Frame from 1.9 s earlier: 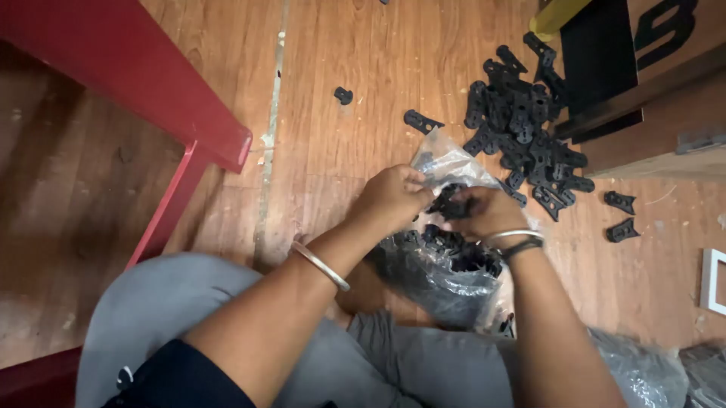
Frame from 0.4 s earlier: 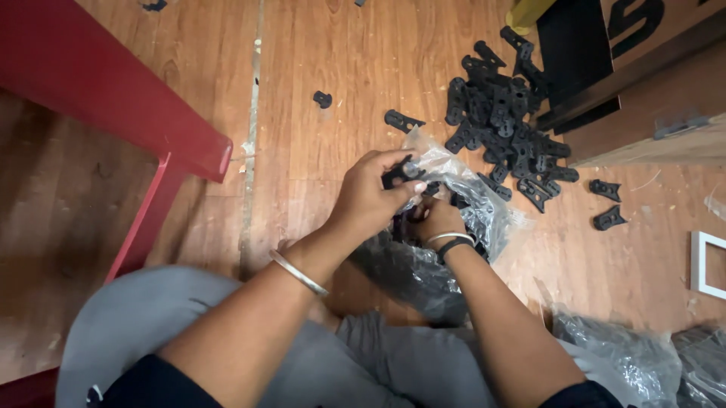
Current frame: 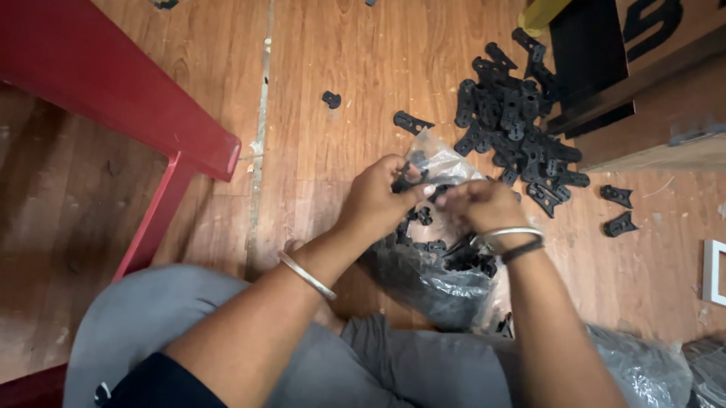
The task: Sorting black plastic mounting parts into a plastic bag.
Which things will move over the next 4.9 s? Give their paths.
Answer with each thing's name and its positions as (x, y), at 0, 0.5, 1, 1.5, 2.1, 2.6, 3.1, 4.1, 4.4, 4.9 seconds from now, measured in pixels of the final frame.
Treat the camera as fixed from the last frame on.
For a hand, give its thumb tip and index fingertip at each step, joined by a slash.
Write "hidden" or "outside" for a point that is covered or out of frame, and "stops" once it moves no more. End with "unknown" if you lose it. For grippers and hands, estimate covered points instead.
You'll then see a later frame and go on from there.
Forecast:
black plastic mounting plate: (405, 181) (412, 186) (418, 185) (427, 188) (412, 177) (550, 130) hidden hidden hidden hidden
small black plastic cap: (440, 194) (444, 176) (440, 173) (435, 174) (424, 169) (564, 124) hidden hidden hidden hidden
black plastic mounting plate: hidden hidden hidden hidden hidden hidden hidden (411, 201) (428, 186) (416, 194)
small black plastic cap: hidden hidden hidden hidden hidden hidden hidden hidden (468, 167) (435, 179)
left hand: (427, 189)/(414, 175) (432, 198)/(427, 187) (443, 196)/(439, 190) (429, 176)/(425, 180) (431, 182)/(430, 192) (414, 164)/(392, 159) (406, 176)/(403, 171) (411, 186)/(420, 171) (437, 196)/(440, 185) (431, 219)/(416, 192)
right hand: (445, 204)/(444, 201) (466, 177)/(462, 161) (456, 183)/(453, 160) (448, 177)/(446, 166) (439, 175)/(437, 165) (545, 143)/(563, 130) (412, 229)/(420, 228) (435, 214)/(436, 204) (479, 172)/(477, 152) (446, 182)/(443, 166)

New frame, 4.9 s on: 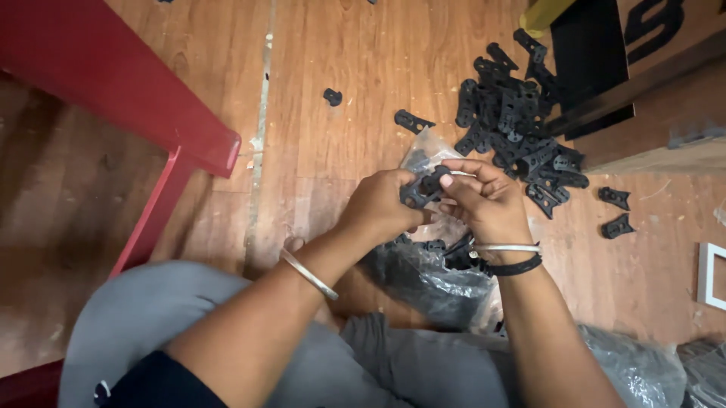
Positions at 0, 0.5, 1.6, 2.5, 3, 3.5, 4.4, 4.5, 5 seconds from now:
black plastic mounting plate: (417, 193) (413, 194) (418, 200) (521, 121) hidden hidden hidden hidden hidden
small black plastic cap: (437, 178) (430, 187) (435, 180) (528, 113) hidden hidden hidden hidden hidden
black plastic mounting plate: hidden hidden hidden hidden hidden hidden (415, 205) (414, 204) (416, 222)
left hand: (432, 219)/(417, 191) (428, 210)/(423, 192) (424, 180)/(422, 187) (406, 162)/(375, 158) (410, 165)/(384, 158) (420, 174)/(402, 168) (424, 169)/(426, 188) (421, 167)/(424, 187) (416, 165)/(437, 204)
right hand: (447, 182)/(445, 165) (443, 185)/(441, 174) (443, 186)/(441, 172) (536, 147)/(560, 130) (433, 244)/(443, 237) (449, 239)/(455, 240) (430, 221)/(435, 219) (424, 230)/(434, 220) (457, 190)/(462, 159)

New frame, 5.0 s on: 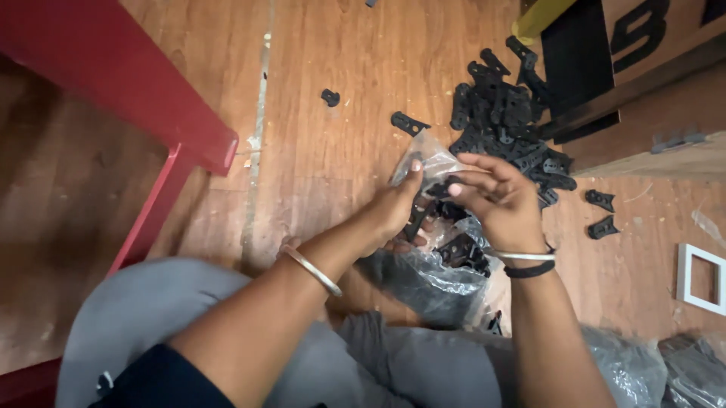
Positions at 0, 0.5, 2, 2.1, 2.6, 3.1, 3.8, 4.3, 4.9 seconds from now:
black plastic mounting plate: (415, 221) (420, 223) (433, 187) (508, 144) hidden hidden hidden hidden hidden
small black plastic cap: (444, 187) (433, 197) (447, 176) (522, 135) hidden hidden hidden hidden hidden
black plastic mounting plate: hidden hidden hidden hidden hidden (423, 194) (415, 182) (424, 205) (422, 207)
small black plastic cap: hidden hidden hidden hidden hidden hidden hidden (454, 178) (437, 188)
left hand: (417, 165)/(436, 204) (429, 190)/(444, 192) (418, 186)/(404, 181) (423, 183)/(403, 186) (392, 321)/(383, 310) (422, 214)/(412, 208) (429, 182)/(425, 187) (424, 193)/(424, 186) (427, 188)/(429, 189)
right hand: (457, 190)/(462, 160) (436, 199)/(434, 170) (461, 192)/(458, 192) (534, 160)/(535, 160) (433, 251)/(448, 242) (440, 224)/(436, 209) (438, 241)/(432, 234) (463, 182)/(459, 163) (441, 191)/(435, 178)

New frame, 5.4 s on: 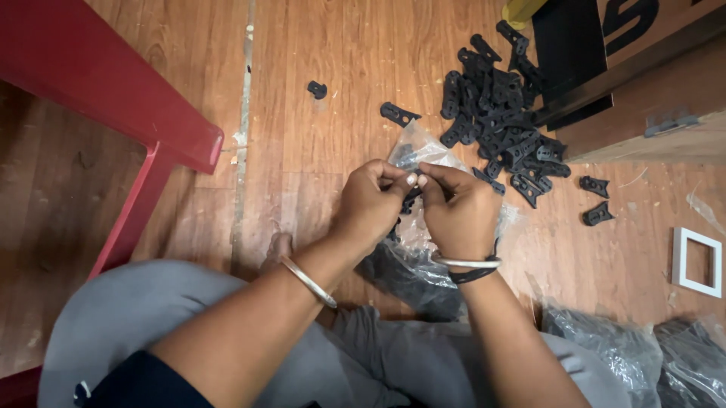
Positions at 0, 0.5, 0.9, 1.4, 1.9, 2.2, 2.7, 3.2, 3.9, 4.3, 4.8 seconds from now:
clear plastic bag of black parts: (420, 247) (420, 247) (420, 247) (422, 234) (418, 228) (424, 246) (449, 229) (446, 241) stops
black plastic mounting plate: (411, 195) (409, 174) (510, 124) hidden hidden hidden hidden hidden hidden hidden hidden
small black plastic cap: (416, 175) (420, 167) (528, 119) hidden hidden hidden hidden hidden hidden hidden hidden
black plastic mounting plate: hidden hidden hidden hidden (443, 208) (404, 177) (383, 175) (394, 180) (406, 190) stops
small black plastic cap: hidden hidden hidden hidden hidden hidden hidden hidden (448, 172) (503, 173) (485, 188)
left hand: (411, 177)/(406, 176) (414, 181)/(413, 177) (401, 157)/(391, 154) (396, 154)/(386, 157) (421, 196)/(409, 202) (405, 173)/(413, 182) (394, 183)/(400, 175) (389, 148)/(408, 170) (430, 198)/(408, 169) (430, 205)/(427, 182) (432, 208)/(425, 197)
right hand: (426, 179)/(425, 165) (428, 175)/(425, 161) (523, 136)/(536, 120) (456, 212)/(473, 217) (462, 233)/(464, 221) (420, 225)/(422, 207) (394, 227)/(390, 211) (404, 234)/(416, 220) (470, 172)/(464, 151) (506, 154)/(495, 151) (483, 159)/(480, 166)

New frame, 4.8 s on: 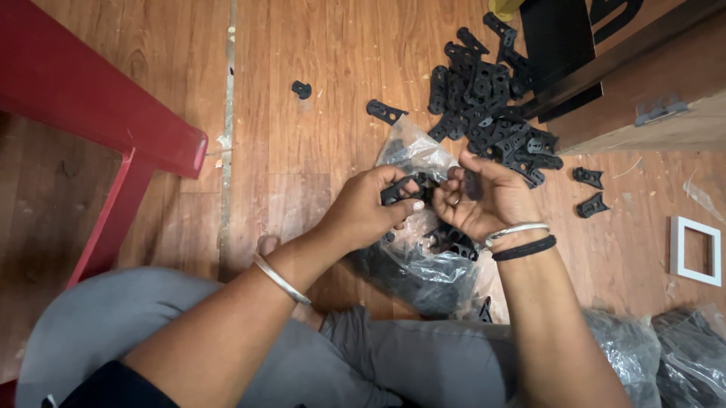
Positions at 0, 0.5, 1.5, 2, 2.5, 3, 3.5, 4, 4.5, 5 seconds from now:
clear plastic bag of black parts: (420, 238) (420, 238) (420, 238) (420, 238) (420, 238) (420, 238) (414, 234) (370, 222) (397, 229) (397, 229)
black plastic mounting plate: (396, 190) (398, 191) (396, 197) (395, 185) (379, 215) (386, 210) (475, 116) stops
small black plastic cap: (472, 184) (437, 167) (408, 177) (409, 161) (393, 190) (405, 179) hidden hidden hidden hidden
black plastic mounting plate: hidden hidden hidden hidden hidden hidden hidden hidden (403, 170) (388, 168)
left hand: (419, 206)/(413, 195) (414, 208)/(411, 195) (402, 180)/(393, 184) (395, 164)/(397, 169) (401, 188)/(395, 193) (396, 185)/(394, 159) (394, 180)/(369, 161) (394, 185)/(379, 171) (419, 184)/(415, 202) (386, 163)/(393, 153)
right hand: (469, 155)/(466, 162) (453, 176)/(454, 152) (415, 184)/(411, 168) (416, 177)/(410, 177) (397, 204)/(397, 209) (403, 195)/(405, 200) (445, 202)/(437, 196) (445, 200)/(457, 189) (425, 181)/(421, 174) (393, 209)/(407, 200)

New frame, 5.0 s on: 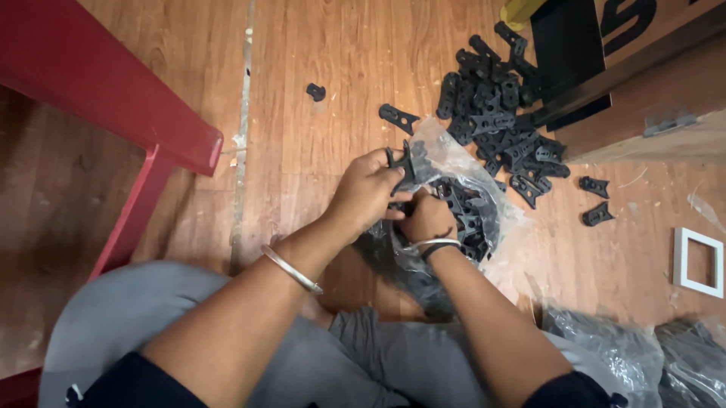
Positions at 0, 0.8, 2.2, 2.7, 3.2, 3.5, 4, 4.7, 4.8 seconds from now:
black plastic mounting plate: (402, 170) (403, 186) (408, 197) (405, 188) (450, 152) hidden hidden hidden hidden
small black plastic cap: hidden (463, 167) (425, 178) (420, 173) (473, 141) hidden hidden hidden hidden
black plastic mounting plate: hidden hidden hidden hidden hidden hidden (424, 199) (384, 167) (389, 168)
left hand: (400, 165)/(407, 156) (396, 163)/(418, 171) (419, 184)/(417, 188) (412, 176)/(408, 177) (410, 160)/(396, 150) (391, 148)/(379, 145) (409, 180)/(412, 221) (403, 178)/(383, 147) (405, 180)/(398, 153)
right hand: (402, 211)/(417, 203) (466, 176)/(462, 152) (432, 186)/(430, 170) (425, 180)/(427, 169) (482, 153)/(492, 134) (463, 191)/(473, 189) (446, 210)/(449, 200) (422, 209)/(423, 188) (415, 202)/(422, 189)

